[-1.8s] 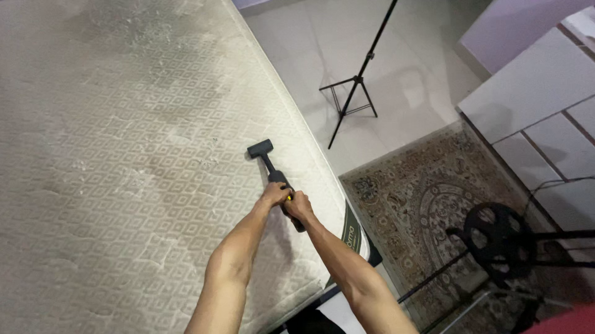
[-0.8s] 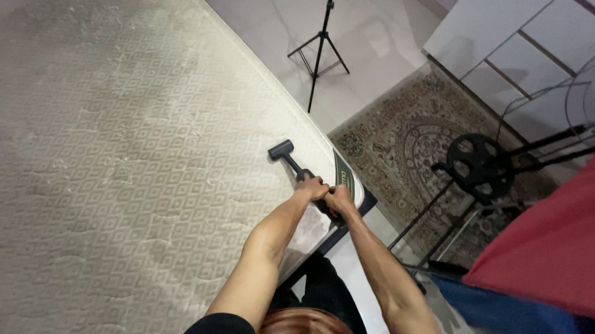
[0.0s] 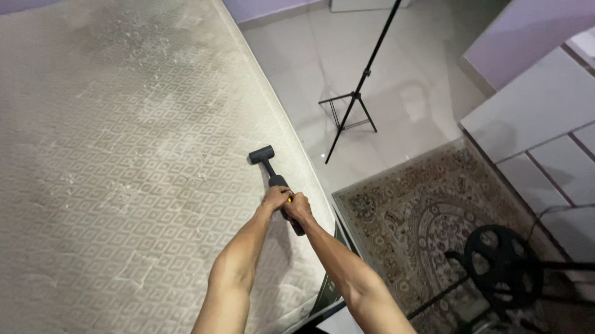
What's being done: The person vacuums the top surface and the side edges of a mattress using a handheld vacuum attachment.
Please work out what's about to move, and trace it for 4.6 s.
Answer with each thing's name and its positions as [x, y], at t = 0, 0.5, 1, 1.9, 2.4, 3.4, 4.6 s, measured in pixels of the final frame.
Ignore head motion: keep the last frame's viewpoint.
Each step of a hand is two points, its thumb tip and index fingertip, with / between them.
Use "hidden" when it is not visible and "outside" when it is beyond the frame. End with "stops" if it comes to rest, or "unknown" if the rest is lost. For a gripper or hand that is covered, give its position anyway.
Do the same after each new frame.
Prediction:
black handheld vacuum: [279, 186] [286, 195] [302, 231] [308, 222] [301, 169] [330, 211] [305, 176]
left hand: [291, 191]/[292, 191] [300, 203]/[299, 201] [323, 242]/[321, 238] [326, 228]/[328, 228] [311, 177]/[315, 175] [344, 222]/[345, 220] [318, 182]/[320, 183]
right hand: [284, 202]/[289, 205] [295, 212]/[295, 218] [319, 252]/[316, 255] [319, 238]/[323, 246] [310, 181]/[311, 188] [344, 224]/[345, 236] [319, 189]/[321, 194]

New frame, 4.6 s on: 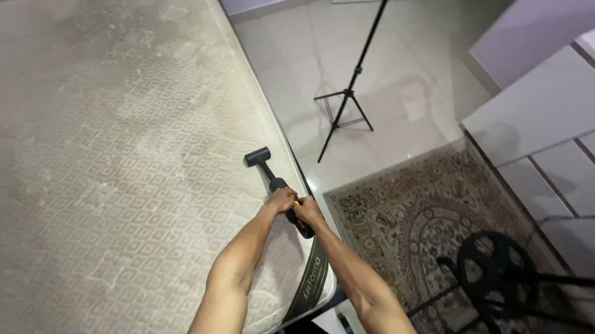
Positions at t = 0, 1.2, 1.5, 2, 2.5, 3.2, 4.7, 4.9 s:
black handheld vacuum: [280, 188] [307, 246] [309, 251] [306, 210] [298, 169] [310, 196] [306, 174] [304, 162]
left hand: [294, 194]/[297, 194] [325, 263]/[327, 258] [326, 267]/[324, 260] [322, 224]/[323, 221] [309, 174]/[311, 172] [323, 203]/[326, 202] [319, 181]/[322, 181] [316, 168]/[317, 168]
right hand: [293, 203]/[295, 209] [322, 269]/[323, 278] [323, 273]/[328, 282] [318, 225]/[322, 233] [308, 178]/[312, 189] [320, 209]/[325, 218] [320, 188]/[322, 197] [317, 172]/[318, 181]

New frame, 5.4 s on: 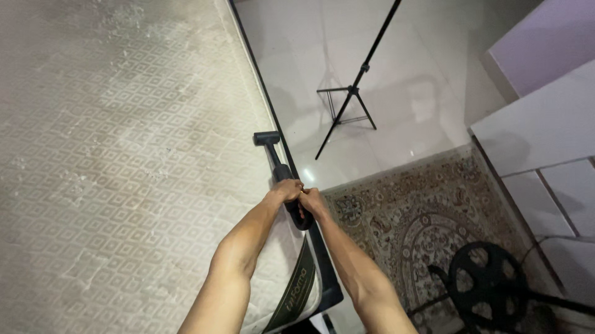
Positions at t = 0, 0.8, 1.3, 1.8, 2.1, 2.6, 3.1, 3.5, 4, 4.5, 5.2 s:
black handheld vacuum: [284, 177] [291, 289] [297, 329] [308, 276] [295, 243] [292, 249] [306, 298] [298, 286] [261, 217] [254, 233] [269, 316]
left hand: [298, 185]/[301, 185] [310, 315]/[313, 298] outside [324, 299]/[328, 287] [311, 261]/[315, 252] [305, 266]/[312, 258] [308, 323]/[328, 301] [302, 316]/[320, 290] [269, 231]/[282, 214] [256, 248]/[274, 231] [269, 324]/[289, 312]
right hand: [297, 191]/[298, 201] [306, 319]/[307, 329] outside [322, 297]/[325, 310] [310, 259]/[312, 269] [305, 270]/[307, 279] [324, 322]/[328, 330] [314, 314]/[316, 318] [266, 231]/[275, 239] [258, 253]/[267, 262] outside

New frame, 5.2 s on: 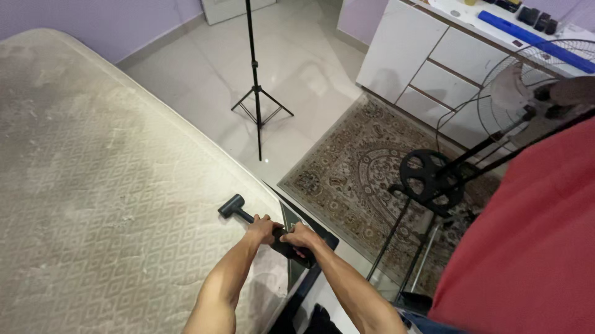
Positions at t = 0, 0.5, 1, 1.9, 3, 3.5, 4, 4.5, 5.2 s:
black handheld vacuum: [266, 230] [283, 241] [237, 210] [242, 220] [258, 251] [197, 214] [184, 215] [214, 246] [269, 292]
left hand: [271, 240]/[281, 227] [288, 245]/[295, 236] [241, 215]/[250, 200] [247, 220]/[251, 210] [267, 242]/[268, 235] [202, 208]/[206, 202] [191, 210]/[195, 204] [223, 238]/[225, 232] [280, 284]/[279, 278]
right hand: [282, 238]/[292, 244] [300, 249]/[305, 251] [246, 214]/[254, 218] [255, 229]/[256, 222] [271, 261]/[271, 258] [201, 223]/[212, 215] [192, 228]/[204, 219] [222, 258]/[229, 249] [285, 312]/[288, 293]

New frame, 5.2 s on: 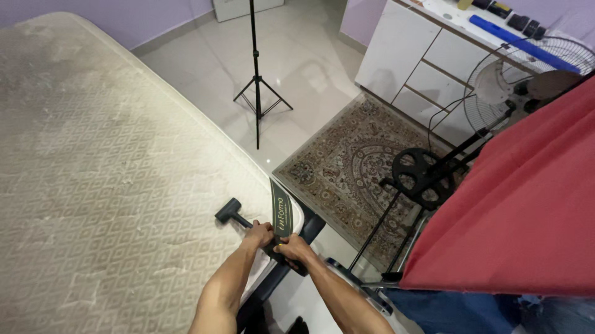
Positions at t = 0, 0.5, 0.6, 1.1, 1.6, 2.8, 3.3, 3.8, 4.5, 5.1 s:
black handheld vacuum: [263, 237] [236, 218] [224, 209] [181, 176] [199, 191] [250, 236] [177, 194] [160, 195] [216, 243] [233, 250]
left hand: [274, 232]/[274, 229] [248, 211]/[247, 207] [234, 203]/[235, 198] [187, 173]/[192, 167] [203, 202]/[209, 184] [262, 233]/[265, 231] [188, 189]/[191, 186] [175, 189]/[177, 186] [228, 236]/[227, 232] [246, 244]/[243, 239]
right hand: [276, 249]/[280, 238] [246, 226]/[250, 229] [231, 214]/[237, 218] [184, 180]/[193, 181] [207, 199]/[214, 193] [262, 246]/[265, 239] [181, 200]/[188, 201] [162, 199]/[170, 206] [226, 254]/[233, 253] [242, 263]/[249, 267]

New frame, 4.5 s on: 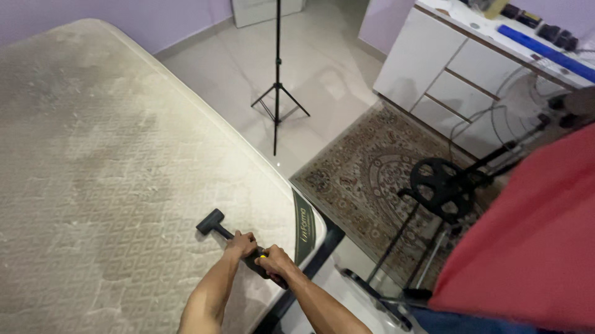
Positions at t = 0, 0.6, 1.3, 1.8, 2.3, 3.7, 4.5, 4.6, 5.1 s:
black handheld vacuum: [245, 249] [262, 257] [193, 207] [198, 210] [266, 240] [226, 178] [253, 198] [265, 205] [305, 228]
left hand: [256, 243]/[254, 239] [273, 251]/[270, 246] [208, 202]/[207, 197] [210, 205]/[208, 199] [277, 234]/[273, 227] [237, 174]/[236, 168] [264, 193]/[264, 190] [275, 200]/[276, 197] [313, 223]/[310, 218]
right hand: [257, 261]/[263, 260] [273, 271]/[279, 275] [196, 216]/[204, 219] [202, 220]/[208, 213] [279, 256]/[285, 247] [230, 184]/[235, 179] [261, 209]/[265, 201] [272, 216]/[277, 207] [317, 240]/[319, 229]

